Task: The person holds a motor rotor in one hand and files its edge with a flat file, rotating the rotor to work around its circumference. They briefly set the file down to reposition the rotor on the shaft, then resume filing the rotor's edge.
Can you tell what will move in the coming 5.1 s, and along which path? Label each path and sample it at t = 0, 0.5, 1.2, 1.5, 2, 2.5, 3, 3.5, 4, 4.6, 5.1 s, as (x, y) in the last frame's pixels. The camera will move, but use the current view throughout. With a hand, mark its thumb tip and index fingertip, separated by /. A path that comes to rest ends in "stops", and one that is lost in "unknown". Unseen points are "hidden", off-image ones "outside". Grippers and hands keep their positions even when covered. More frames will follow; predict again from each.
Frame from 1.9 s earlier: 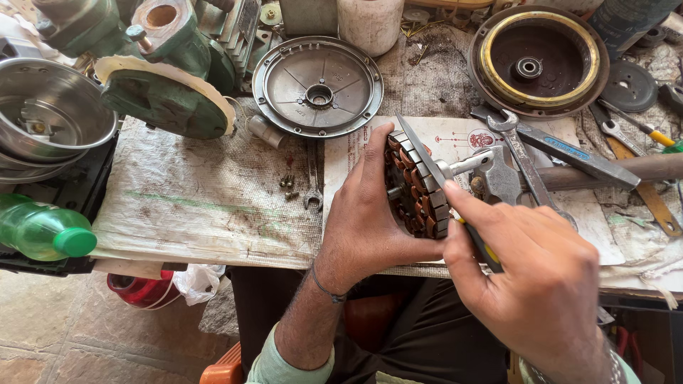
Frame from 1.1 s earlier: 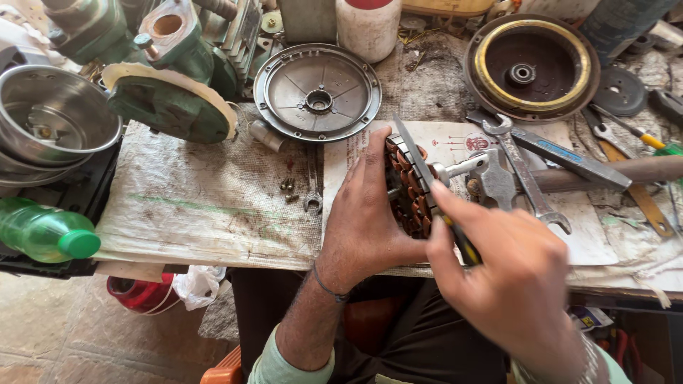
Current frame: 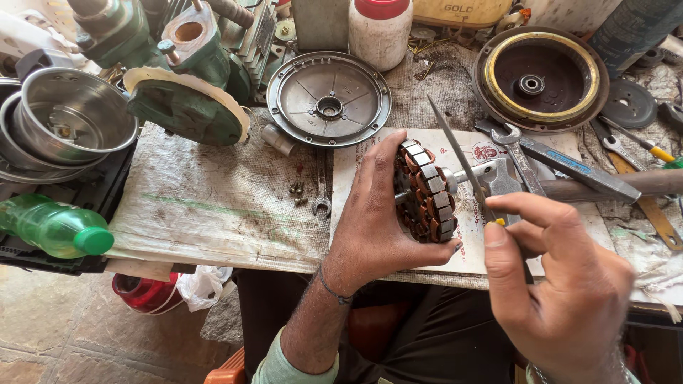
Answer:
flat file with black and yellow handle: (479, 194) (474, 196) (442, 193) (444, 191) (452, 200) (444, 189) (444, 190) (458, 214) (472, 207) (449, 192) (463, 211)
right hand: (495, 224)/(508, 202) (501, 222)/(498, 200) (448, 229)/(454, 195) (447, 223)/(448, 190) (456, 230)/(458, 197) (456, 235)/(458, 205) (455, 239)/(457, 202) (453, 232)/(453, 192) (498, 251)/(501, 229) (457, 228)/(459, 200) (463, 224)/(467, 195)

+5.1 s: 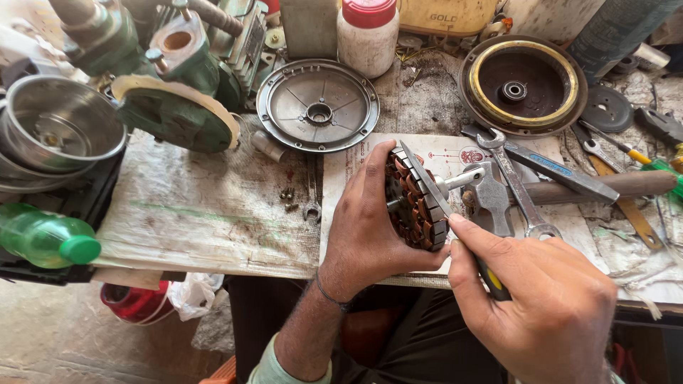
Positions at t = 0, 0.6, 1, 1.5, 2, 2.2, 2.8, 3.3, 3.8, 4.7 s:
flat file with black and yellow handle: (449, 214) (453, 216) (441, 183) (442, 198) (436, 189) (451, 216) (440, 205) (448, 196) (461, 202) (454, 164)
right hand: (450, 228)/(452, 199) (451, 231)/(455, 204) (457, 229)/(462, 205) (446, 229)/(449, 202) (444, 224)/(448, 196) (446, 226)/(448, 199) (444, 223)/(445, 197) (461, 228)/(467, 207) (479, 222)/(481, 207) (405, 225)/(440, 170)

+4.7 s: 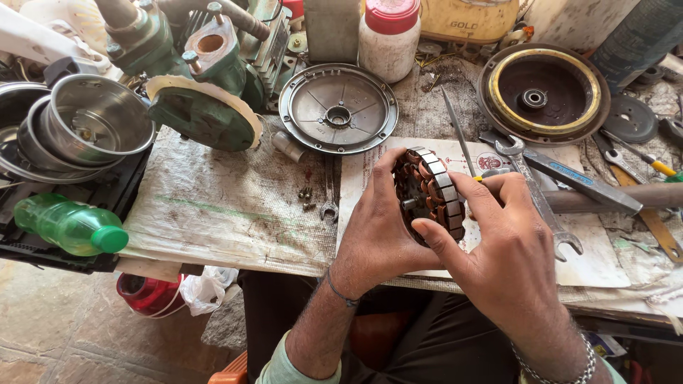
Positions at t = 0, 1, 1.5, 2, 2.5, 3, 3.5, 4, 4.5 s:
copper-wound motor rotor with shaft: (429, 196) (444, 204) (446, 212) (441, 217) (442, 219) (439, 210) (427, 199) stops
flat file with black and yellow handle: (472, 171) (470, 173) (469, 183) (470, 189) (505, 188) (472, 195) (457, 190) (456, 199) (460, 213)
left hand: (461, 252)/(404, 146) (460, 257)/(439, 155) (462, 264)/(453, 169) (459, 264)/(443, 176) (469, 275)/(444, 177) (467, 263)/(421, 153) (471, 253)/(401, 143) (469, 258)/(385, 135) (470, 257)/(385, 136)
right hand: (420, 229)/(456, 177) (428, 226)/(456, 166) (431, 238)/(457, 185) (431, 249)/(456, 195) (526, 221)/(527, 184) (479, 219)/(477, 182) (467, 233)/(464, 191) (463, 239)/(463, 195) (470, 250)/(466, 211)

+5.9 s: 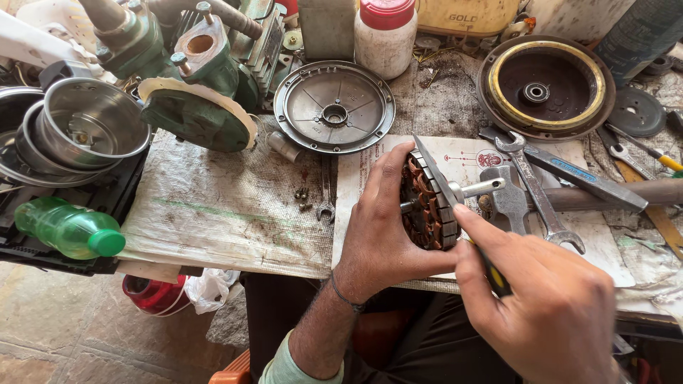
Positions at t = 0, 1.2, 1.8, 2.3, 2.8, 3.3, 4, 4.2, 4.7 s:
flat file with black and yellow handle: (457, 208) (450, 195) (458, 203) (450, 198) (449, 199) (454, 199) (450, 201) (458, 208) (448, 196)

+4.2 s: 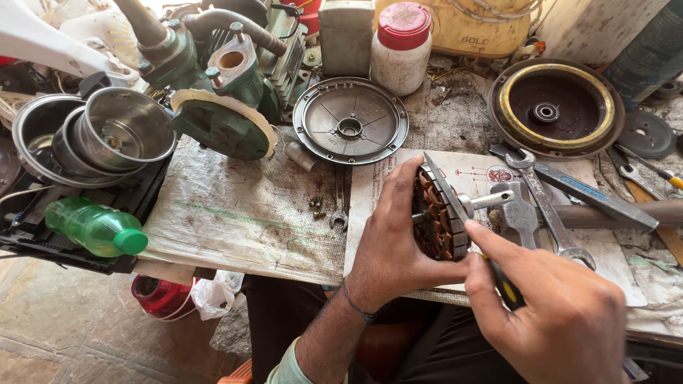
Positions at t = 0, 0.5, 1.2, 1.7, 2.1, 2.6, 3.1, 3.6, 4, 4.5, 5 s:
flat file with black and yellow handle: (468, 223) (459, 210) (460, 213) (466, 220) (461, 218) (468, 222) (457, 212) (462, 218) (467, 222) (465, 213) (461, 215)
right hand: (476, 259)/(473, 220) (468, 251)/(467, 214) (467, 251)/(461, 211) (472, 252)/(467, 216) (473, 259)/(470, 224) (473, 251)/(470, 217) (467, 254)/(463, 215) (469, 254)/(467, 219) (469, 251)/(467, 215) (473, 250)/(471, 215) (470, 253)/(466, 212)

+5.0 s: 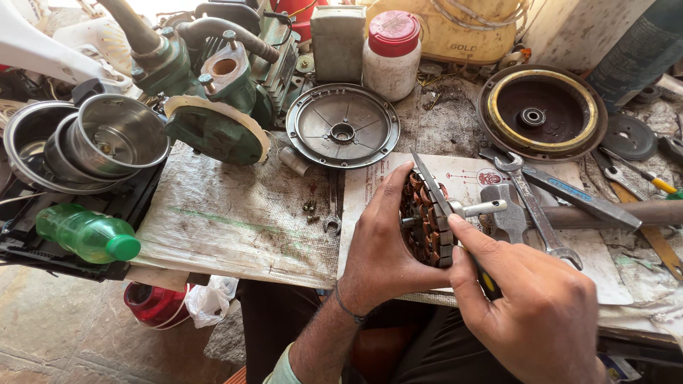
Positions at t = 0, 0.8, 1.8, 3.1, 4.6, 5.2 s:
left hand: (466, 268)/(408, 161) (465, 261)/(403, 159) (465, 262)/(405, 161) (463, 259)/(399, 154) (466, 260)/(403, 155) (459, 256)/(406, 156)

